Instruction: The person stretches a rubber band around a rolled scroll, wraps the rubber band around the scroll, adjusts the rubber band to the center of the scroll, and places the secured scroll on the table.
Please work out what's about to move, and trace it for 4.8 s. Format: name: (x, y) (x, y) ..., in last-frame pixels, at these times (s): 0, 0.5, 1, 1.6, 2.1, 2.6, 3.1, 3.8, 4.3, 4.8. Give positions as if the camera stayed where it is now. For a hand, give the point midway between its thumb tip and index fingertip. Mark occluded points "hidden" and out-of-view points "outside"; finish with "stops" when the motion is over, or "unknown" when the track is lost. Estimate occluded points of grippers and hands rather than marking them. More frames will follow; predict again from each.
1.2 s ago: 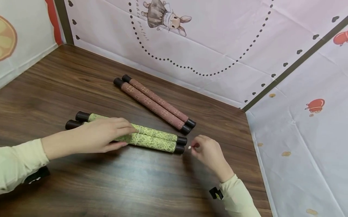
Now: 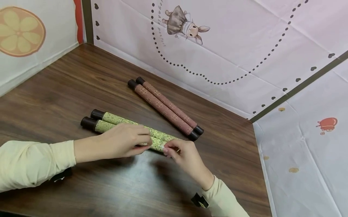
white rubber band: (156, 147) (159, 148) (162, 150) (160, 168) (164, 172) (140, 179) (157, 168) (142, 185) (172, 171) (191, 162)
left hand: (143, 147) (137, 148) (134, 152) (146, 158) (149, 186) (144, 163) (140, 176) (142, 167) (150, 130) (158, 105)
right hand: (156, 149) (165, 148) (175, 146) (147, 169) (158, 161) (130, 196) (150, 170) (132, 205) (161, 180) (178, 165)

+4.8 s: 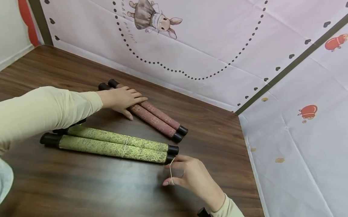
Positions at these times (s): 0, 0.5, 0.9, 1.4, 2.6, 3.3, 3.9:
reddish-brown patterned scroll: (144, 110) (133, 107) (117, 121) (104, 147) (81, 165) (85, 170) (89, 169)
white rubber band: (171, 171) (178, 154) (188, 141) (176, 158) (153, 190) (159, 182) (164, 178)
left hand: (135, 108) (124, 107) (105, 120) (92, 139) (74, 156) stops
right hand: (158, 175) (164, 154) (173, 134) (163, 142) (147, 183) (163, 168) (148, 165)

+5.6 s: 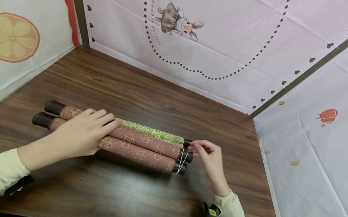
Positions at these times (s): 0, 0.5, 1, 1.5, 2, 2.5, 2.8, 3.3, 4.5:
reddish-brown patterned scroll: (114, 138) (115, 141) (120, 153) (117, 148) (117, 144) (119, 146) (118, 143) (118, 139) (120, 127)
white rubber band: (182, 162) (176, 172) (182, 174) (180, 169) (185, 162) (177, 169) (173, 166) (177, 157) (181, 136)
left hand: (104, 130) (107, 133) (110, 141) (110, 137) (110, 134) (113, 133) (113, 133) (111, 133) (110, 125)
right hand: (185, 144) (170, 162) (177, 155) (175, 156) (174, 145) (161, 156) (164, 160) (170, 148) (171, 153)

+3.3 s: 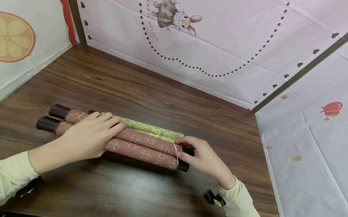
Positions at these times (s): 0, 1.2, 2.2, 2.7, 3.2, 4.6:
reddish-brown patterned scroll: (117, 139) (118, 127) (129, 142) (141, 140) (148, 146) (152, 147)
white rubber band: (177, 156) (180, 134) (180, 164) (188, 157) (181, 159) (170, 153)
left hand: (109, 133) (108, 125) (121, 137) (108, 130) (111, 132) (116, 134)
right hand: (170, 147) (170, 152) (157, 154) (171, 150) (163, 151) (159, 149)

